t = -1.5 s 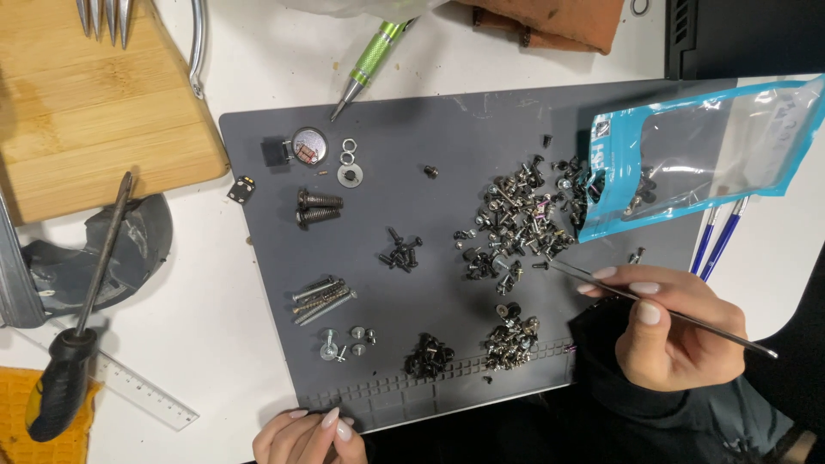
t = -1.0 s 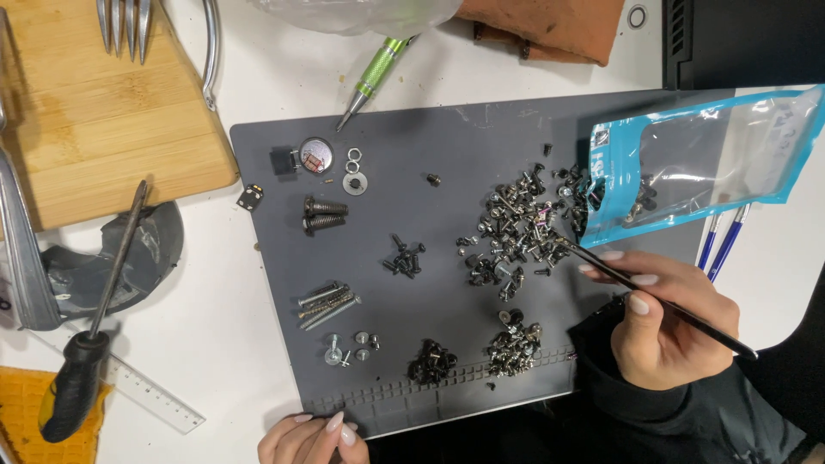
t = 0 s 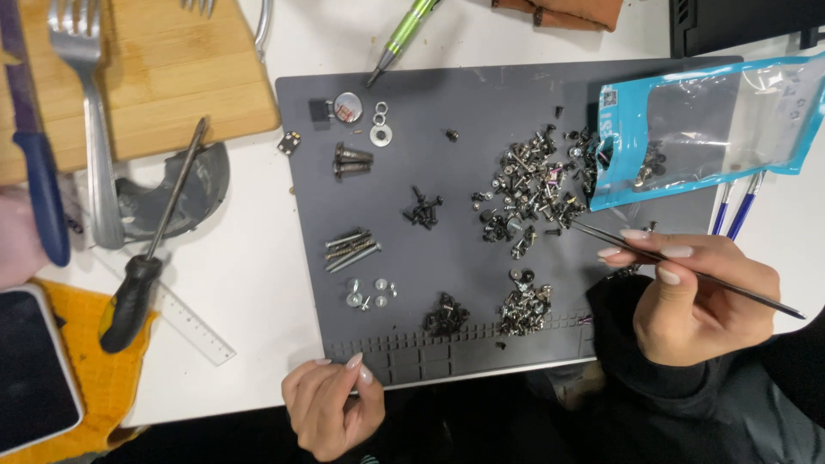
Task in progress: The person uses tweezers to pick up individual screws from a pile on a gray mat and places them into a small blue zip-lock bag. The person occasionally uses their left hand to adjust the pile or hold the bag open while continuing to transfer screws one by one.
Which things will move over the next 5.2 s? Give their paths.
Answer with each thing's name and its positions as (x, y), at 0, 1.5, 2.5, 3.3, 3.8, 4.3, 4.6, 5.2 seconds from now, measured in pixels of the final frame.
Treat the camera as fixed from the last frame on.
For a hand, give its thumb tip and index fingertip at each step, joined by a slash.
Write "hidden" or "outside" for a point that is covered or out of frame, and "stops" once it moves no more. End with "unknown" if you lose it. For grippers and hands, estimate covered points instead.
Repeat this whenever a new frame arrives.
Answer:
black metal tweezers: (686, 269) (533, 363) (653, 278) (638, 260) (646, 294) (515, 360) (533, 360) (628, 263)
small black screw: (552, 232) (552, 232) (552, 232) (553, 230) (547, 258) hidden hidden hidden
right hand: (674, 257)/(683, 248) (522, 353)/(525, 345) (654, 266)/(659, 258) (619, 243)/(623, 246) (636, 271)/(643, 264) (498, 347)/(487, 337) (519, 347)/(506, 335) (621, 259)/(628, 242)

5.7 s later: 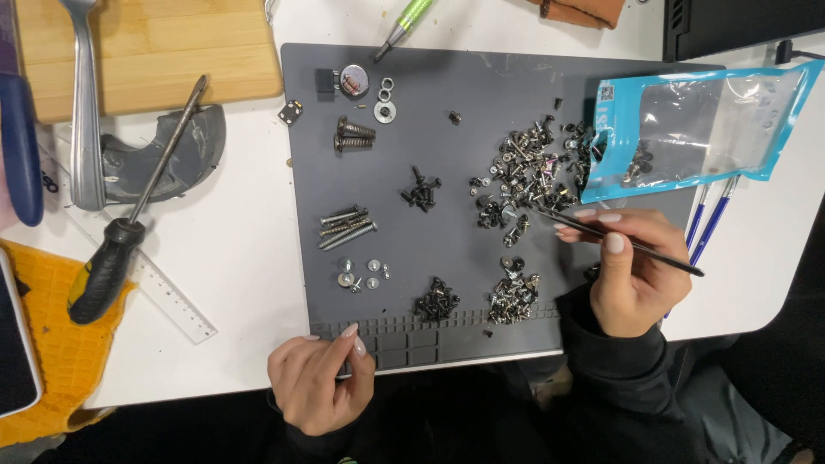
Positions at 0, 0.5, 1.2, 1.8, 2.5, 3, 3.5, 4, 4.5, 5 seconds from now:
black metal tweezers: (619, 241) (613, 254) (630, 260) (607, 250) (513, 341) (711, 245) (648, 240) (627, 235) (592, 248) (590, 250)
left hand: (354, 339)/(352, 332) (355, 360)/(361, 358) (422, 296)/(434, 295) (378, 232)/(393, 229) (390, 229)/(400, 227) (391, 246)/(406, 231) (400, 240)/(413, 223) (399, 237)/(409, 215) (396, 234)/(406, 216) (389, 230)/(405, 209)
right hand: (618, 232)/(604, 221) (607, 244)/(602, 234) (620, 248)/(610, 237) (620, 246)/(614, 234) (504, 337)/(496, 331) (744, 244)/(711, 228) (669, 232)/(644, 231) (647, 231)/(620, 220) (609, 253)/(580, 241) (602, 251)/(579, 241)

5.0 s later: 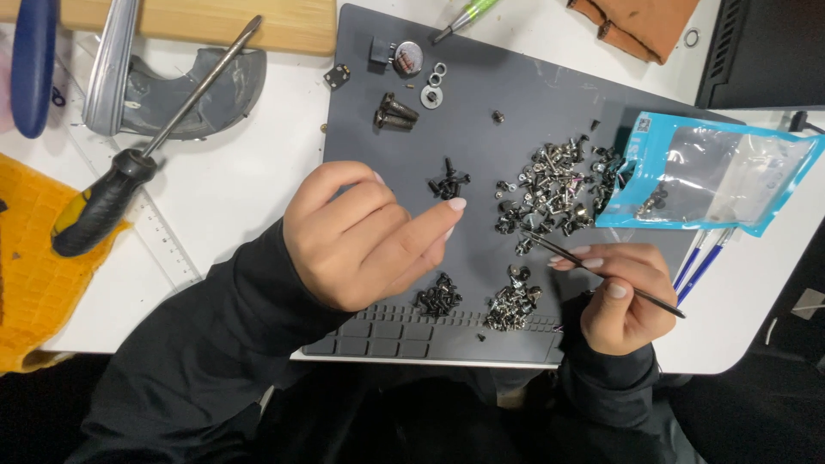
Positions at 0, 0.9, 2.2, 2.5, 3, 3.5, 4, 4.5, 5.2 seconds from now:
black metal tweezers: (606, 276) (614, 276) (618, 244) (604, 258) (604, 259) (616, 241) (527, 337) (640, 336) (653, 242)
left hand: (431, 220)/(455, 202) (416, 204)/(445, 204) (431, 211)/(448, 212) (428, 211)/(445, 208) (423, 209)/(446, 207) (419, 212)/(449, 208) (405, 204)/(444, 201) (431, 198)/(444, 197) (445, 203)/(456, 198)
right hand: (621, 279)/(595, 266) (640, 273)/(611, 263) (619, 243)/(628, 241) (591, 251)/(594, 250) (593, 248)/(595, 249) (620, 236)/(636, 237) (531, 342)/(526, 339) (645, 350)/(664, 336) (641, 233)/(647, 238)

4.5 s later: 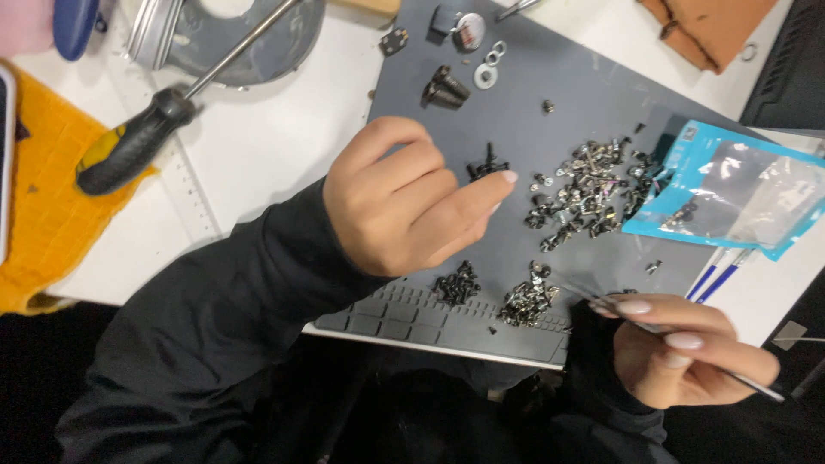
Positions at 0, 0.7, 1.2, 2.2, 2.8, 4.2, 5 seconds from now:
black metal tweezers: (670, 339) (689, 249) (679, 258) (681, 231) (707, 243) outside (715, 400)
left hand: (483, 176)/(504, 174) (497, 182)/(510, 178) (493, 184)/(504, 179) (493, 187)/(505, 184) (487, 187)/(503, 172) (428, 179)/(464, 177) (442, 168)/(462, 167)
right hand: (676, 353)/(694, 342) (677, 238)/(682, 244) (674, 253)/(681, 257) (677, 230)/(673, 225) (724, 246)/(726, 242) outside (733, 406)/(742, 402)

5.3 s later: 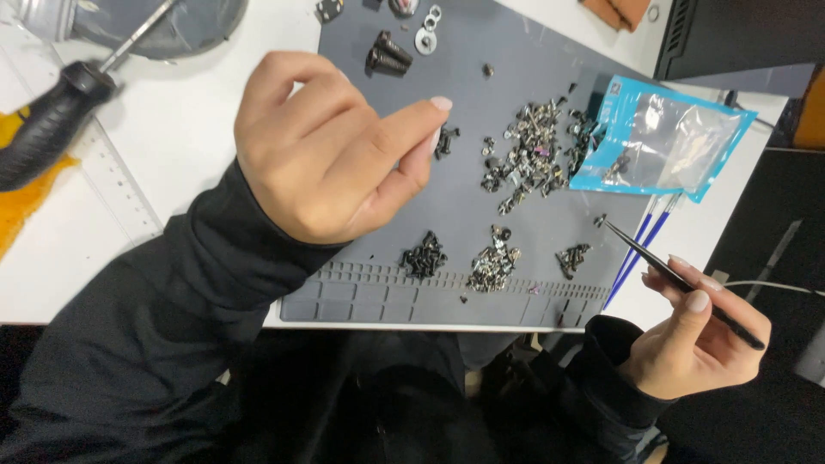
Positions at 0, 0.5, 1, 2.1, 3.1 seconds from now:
black metal tweezers: (683, 284) (657, 180) (624, 202) (598, 172) (633, 192)
left hand: (421, 111)/(438, 103) (424, 112)/(441, 99) (415, 105)/(433, 101) (431, 130)/(451, 113) (430, 123)/(446, 111)
right hand: (702, 291)/(712, 285) (672, 177)/(673, 175) (631, 201)/(627, 194) (611, 184)/(603, 178) (655, 193)/(650, 187)

